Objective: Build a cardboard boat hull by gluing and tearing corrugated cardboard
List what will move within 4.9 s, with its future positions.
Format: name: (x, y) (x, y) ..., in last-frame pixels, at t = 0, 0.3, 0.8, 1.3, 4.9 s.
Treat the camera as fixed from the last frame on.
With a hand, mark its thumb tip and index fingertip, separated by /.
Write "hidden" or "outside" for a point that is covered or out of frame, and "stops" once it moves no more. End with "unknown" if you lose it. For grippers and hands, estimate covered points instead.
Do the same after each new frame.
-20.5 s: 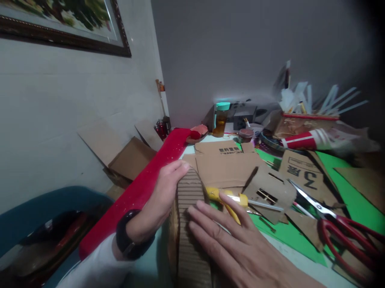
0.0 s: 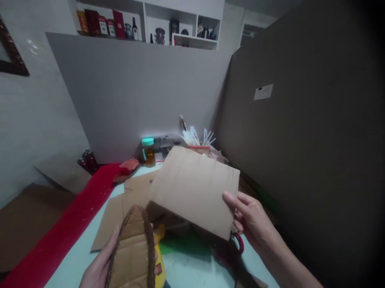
cardboard boat hull: (134, 252) (134, 258) (132, 260) (125, 272) (64, 277)
rectangular cardboard sheet: (196, 190) (207, 183) (242, 167) (237, 169) (124, 226)
left hand: (130, 232)/(136, 228) (130, 234)/(133, 226) (133, 223)/(150, 223) (128, 223)/(147, 227) (50, 228)/(86, 208)
right hand: (222, 192)/(225, 205) (226, 189)/(228, 196) (255, 180)/(264, 192) (245, 183)/(258, 197) (66, 237)/(71, 233)

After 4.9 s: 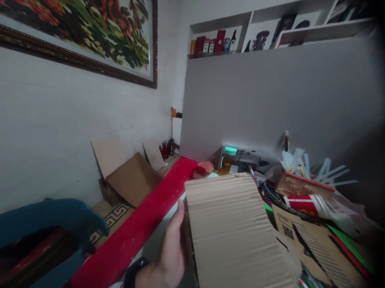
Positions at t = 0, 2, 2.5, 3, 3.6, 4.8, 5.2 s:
cardboard boat hull: (188, 244) (195, 254) (186, 241) (219, 234) stops
rectangular cardboard sheet: (235, 236) (258, 241) (281, 262) outside (356, 272) outside outside
left hand: (180, 198)/(193, 193) (197, 206)/(193, 195) (198, 198)/(202, 197) (256, 224)/(275, 224) (290, 210)/(290, 227) (299, 226)/(284, 251) (310, 235)/(295, 261)
right hand: (194, 214)/(189, 209) outside/(283, 256) unknown

